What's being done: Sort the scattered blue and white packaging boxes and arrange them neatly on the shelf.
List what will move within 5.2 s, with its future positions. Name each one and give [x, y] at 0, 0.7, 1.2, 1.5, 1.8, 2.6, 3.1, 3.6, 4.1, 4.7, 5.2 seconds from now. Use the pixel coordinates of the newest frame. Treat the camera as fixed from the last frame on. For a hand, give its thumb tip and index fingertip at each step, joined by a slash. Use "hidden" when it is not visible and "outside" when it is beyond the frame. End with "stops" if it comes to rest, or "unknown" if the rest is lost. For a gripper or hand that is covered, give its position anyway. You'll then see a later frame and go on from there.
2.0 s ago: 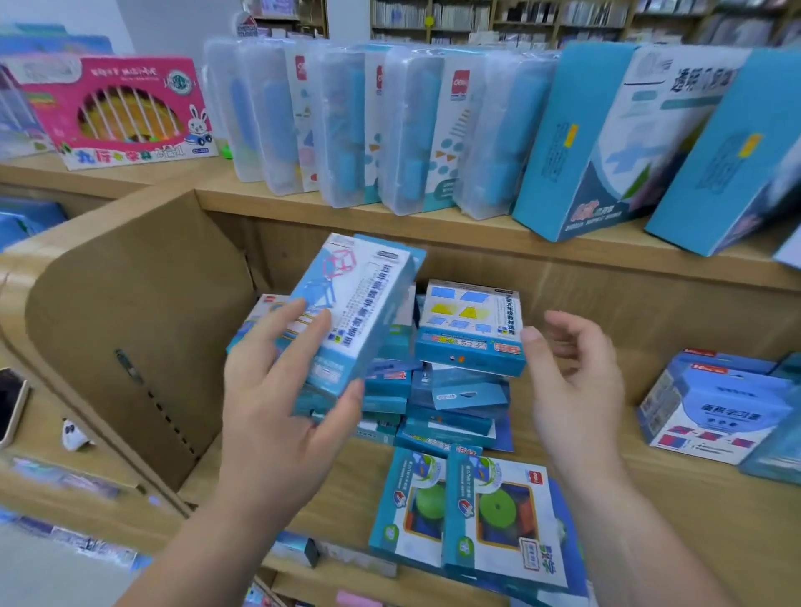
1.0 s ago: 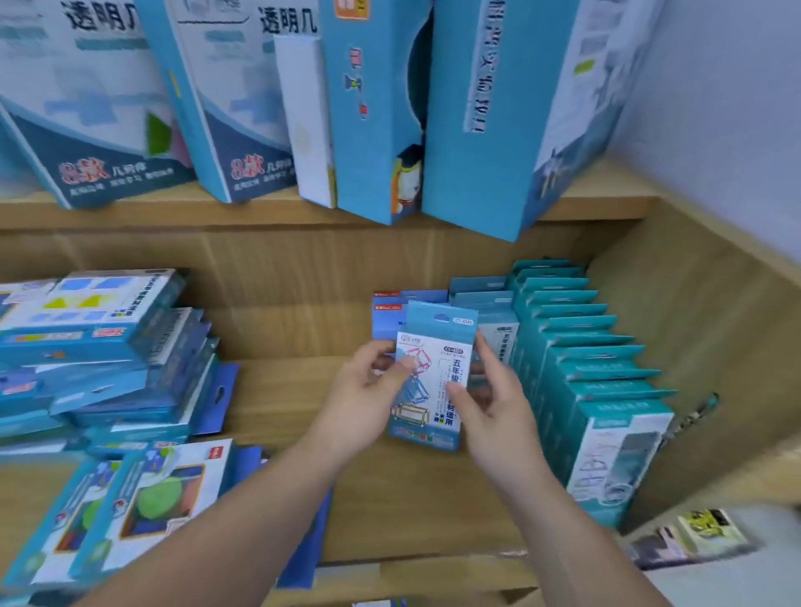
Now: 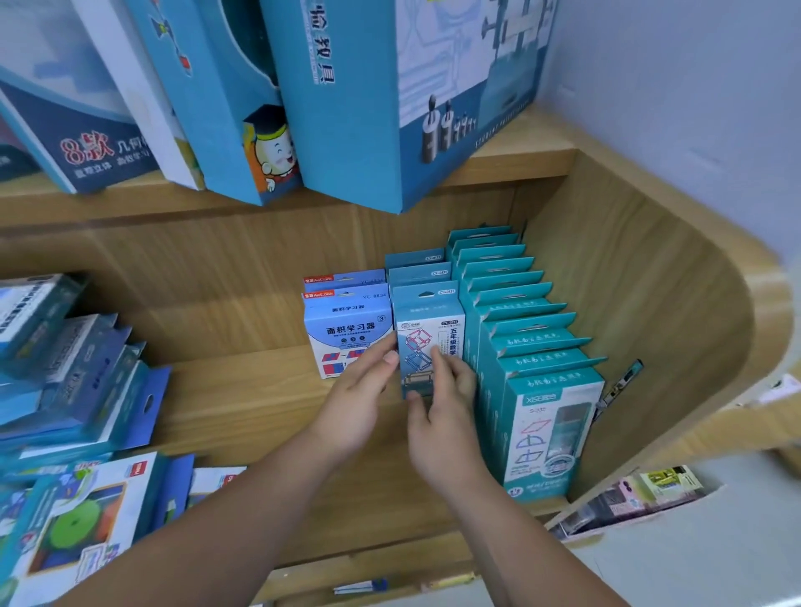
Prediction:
teal and white box with green disc: [81, 528] [106, 520] [97, 525] [72, 532] [72, 511] [225, 375] [254, 330] [254, 320] [244, 300] stops
teal and white box with green disc: [215, 483] [215, 483] [215, 483] [215, 483] [215, 483] [215, 483] [215, 483] [215, 483] [193, 531] [234, 468] [251, 394]
left hand: [397, 357]/[416, 333] [100, 487]/[99, 462] [26, 593]/[39, 505] outside/[36, 499] [52, 581]/[10, 504] [209, 379]/[208, 358] [231, 343]/[225, 321] [229, 335]/[217, 317] [169, 578]/[222, 442] [195, 548]/[207, 409] [212, 402]/[206, 368]
right hand: [415, 393]/[434, 347] [211, 454]/[231, 430] [68, 516]/[173, 475] [81, 510]/[143, 475] [105, 479]/[116, 431] [259, 354]/[278, 313] [268, 373]/[283, 334] [263, 366]/[288, 320] [252, 461]/[270, 434] [228, 489]/[255, 469] [264, 380]/[270, 358]

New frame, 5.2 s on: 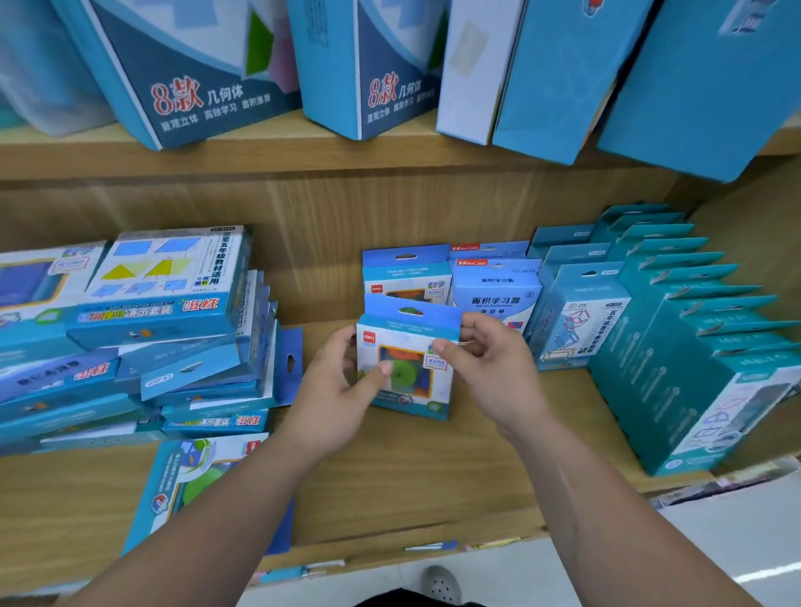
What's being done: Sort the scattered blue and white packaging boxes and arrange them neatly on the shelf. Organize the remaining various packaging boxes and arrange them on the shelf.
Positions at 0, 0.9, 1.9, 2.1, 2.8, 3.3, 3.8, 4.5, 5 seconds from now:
teal and white box with green disc: [407, 358] [411, 313] [410, 301] [410, 302] [403, 282] stops
teal and white box with green disc: [200, 486] [200, 486] [200, 486] [200, 486] [227, 492] [219, 507] [318, 467] [400, 357] [406, 325]
left hand: [387, 363]/[377, 330] [383, 329]/[366, 295] [380, 302]/[365, 289] [382, 303]/[365, 287] [189, 496]/[186, 470] [180, 518]/[157, 469] [274, 485]/[254, 468] [370, 368]/[359, 345] [381, 331]/[375, 313]
right hand: [435, 345]/[437, 324] [443, 317]/[452, 296] [454, 354]/[478, 308] [457, 350]/[476, 311] [245, 493]/[282, 443] [226, 527]/[253, 457] [323, 469]/[325, 386] [424, 368]/[439, 354] [441, 330]/[450, 333]

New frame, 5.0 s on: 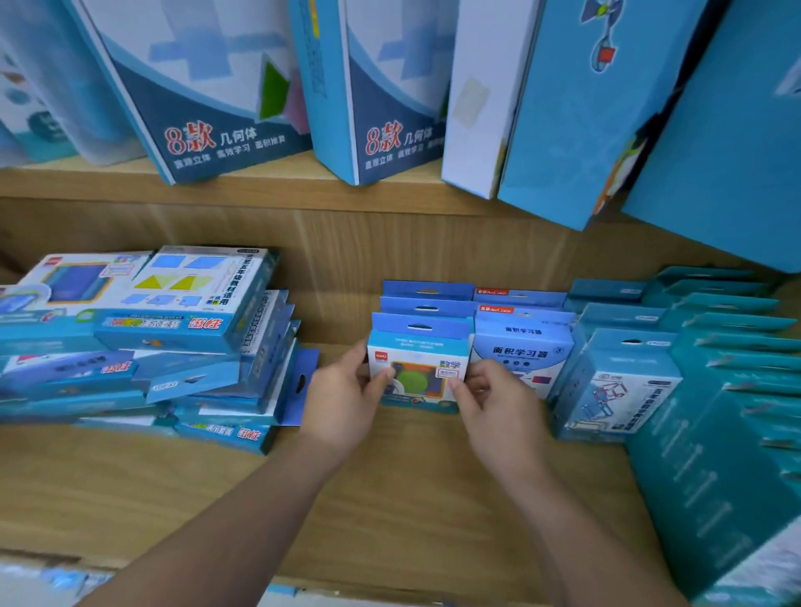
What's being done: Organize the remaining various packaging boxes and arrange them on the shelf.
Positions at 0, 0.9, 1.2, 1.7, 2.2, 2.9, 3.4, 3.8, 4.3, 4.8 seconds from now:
teal and white box of blue counting sticks: [69, 294] [69, 294] [69, 294] [93, 297] outside outside stops
blue and white area learning box: [69, 368] [69, 368] [69, 368] [69, 368] [69, 368] [62, 321] [120, 330] [18, 345] [86, 351] [418, 380]
teal box with yellow triangles and blue quadrilaterals: [188, 294] [188, 294] [188, 294] [190, 294] [144, 297] [202, 292] [210, 291] [174, 294] [183, 295] [191, 295]
left hand: [389, 368]/[386, 348] [197, 417]/[196, 405] [11, 374]/outside [30, 299]/[24, 272] outside [14, 345]/[31, 301] [94, 418]/[98, 350] outside [38, 445]/[25, 379] [351, 396]/[353, 352]
right hand: [453, 377]/[462, 383] [296, 369]/[304, 372] [203, 310]/[236, 289] [171, 319]/[203, 288] [90, 330]/[141, 288] [123, 355]/[157, 307] [130, 362]/[158, 303] [73, 334]/[138, 298] [108, 356]/[148, 298] [474, 415]/[493, 361]

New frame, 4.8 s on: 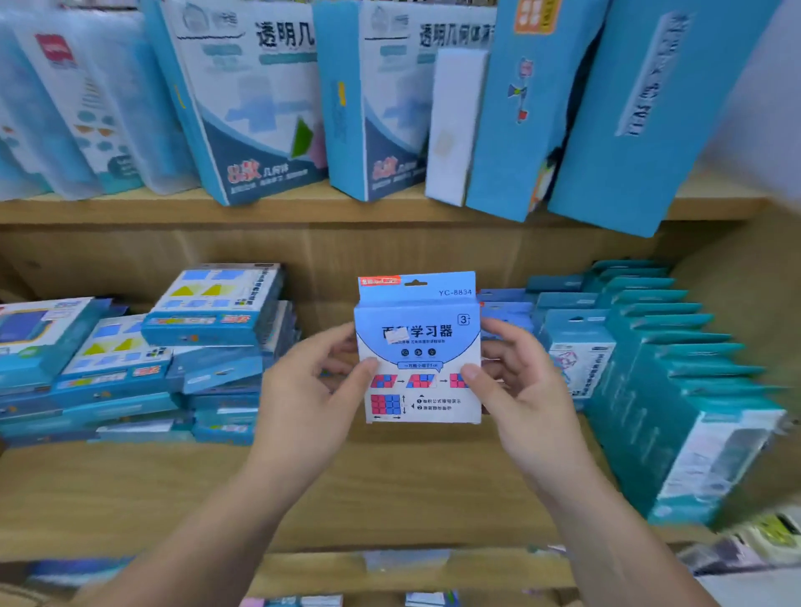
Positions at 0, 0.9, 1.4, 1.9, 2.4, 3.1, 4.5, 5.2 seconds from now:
blue and white area learning box: [419, 349] [501, 362] [497, 353] stops
teal box with yellow triangles and blue quadrilaterals: [213, 302] [213, 302] [213, 302] [213, 302] [219, 301] [349, 411] [371, 502] [345, 506]
teal box with yellow triangles and blue quadrilaterals: [115, 353] [115, 353] [115, 353] [115, 353] [136, 352] [121, 355] [327, 486] [327, 466]
left hand: [369, 363]/[370, 326] [469, 385]/[471, 347] [467, 386]/[470, 347] [198, 336]/[187, 317] [150, 429]/[141, 374] [112, 405]/[109, 369] [324, 571]/[312, 509] [284, 552]/[272, 461]
right hand: [465, 368]/[475, 324] [506, 400]/[510, 367] [498, 387]/[496, 358] [345, 345]/[341, 333] [231, 297]/[262, 283] [384, 430]/[377, 401] [376, 485]/[396, 433] [361, 497]/[392, 503]

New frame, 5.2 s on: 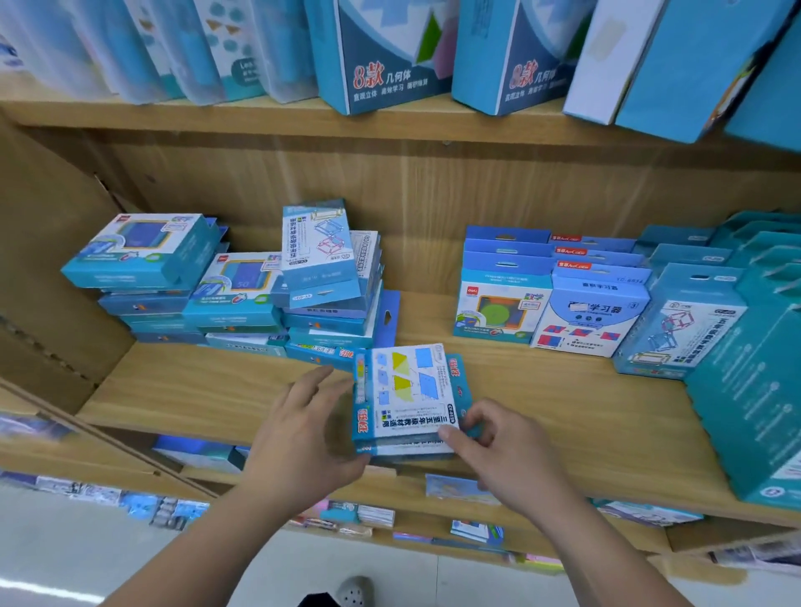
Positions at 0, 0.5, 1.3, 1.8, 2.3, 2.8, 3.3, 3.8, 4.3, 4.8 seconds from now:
teal box with yellow triangles and blue quadrilaterals: [419, 432] [423, 454] stops
light blue box with wireframe cube drawings: [318, 250] [321, 252] [391, 251] [564, 381] [630, 375] [663, 345] [671, 340] [674, 354] stops
blue box with colorful geometric shapes: [357, 275] [357, 275] [357, 275] [357, 275] [357, 275] [357, 275] [357, 275] [357, 275] [357, 275] [329, 261]
left hand: [367, 460]/[356, 381] [294, 297]/[281, 260] [316, 297]/[330, 263] [565, 363]/[579, 315] [625, 371]/[623, 347] [660, 344]/[660, 331] [665, 340]/[659, 323] [496, 330]/[498, 311] [293, 285]/[282, 268] [285, 281]/[290, 262]
right hand: [441, 424]/[469, 435] [359, 262]/[369, 267] [408, 238]/[421, 219] [583, 354]/[615, 330] [696, 399]/[727, 345] [692, 393]/[718, 348] [700, 390]/[722, 343] [565, 356]/[572, 322] [388, 290]/[391, 272] [349, 270]/[357, 260]

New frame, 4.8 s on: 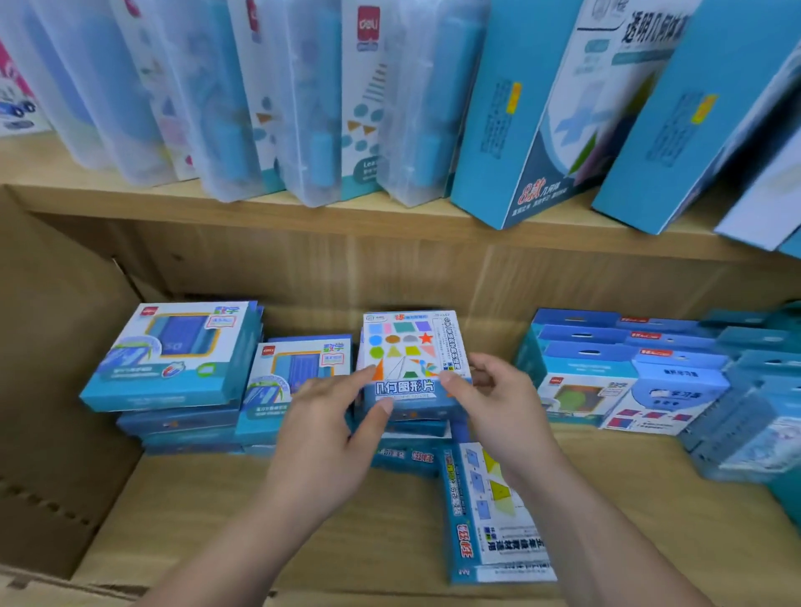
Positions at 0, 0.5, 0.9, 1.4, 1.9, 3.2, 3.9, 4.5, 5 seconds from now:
blue box with colorful geometric shapes: [411, 358] [440, 424] [381, 516] [351, 561] [359, 534] [383, 540] stops
blue and white area learning box: [399, 362] [399, 362] [399, 362] [399, 362] [399, 362] [529, 364] [647, 416] [666, 415] [667, 416]
left hand: [392, 400]/[376, 365] [405, 416]/[381, 355] [348, 506]/[332, 440] [321, 579]/[281, 553] [332, 534]/[293, 533] [498, 381]/[479, 319] [628, 429]/[633, 390] [646, 420]/[632, 389] [646, 440]/[633, 400]
right hand: [442, 372]/[447, 359] [493, 457]/[497, 425] [474, 470]/[481, 454] [480, 515]/[472, 489] [468, 438]/[470, 434] [571, 398]/[577, 359] [693, 463]/[706, 419] [721, 468]/[712, 437] [725, 468]/[730, 450]

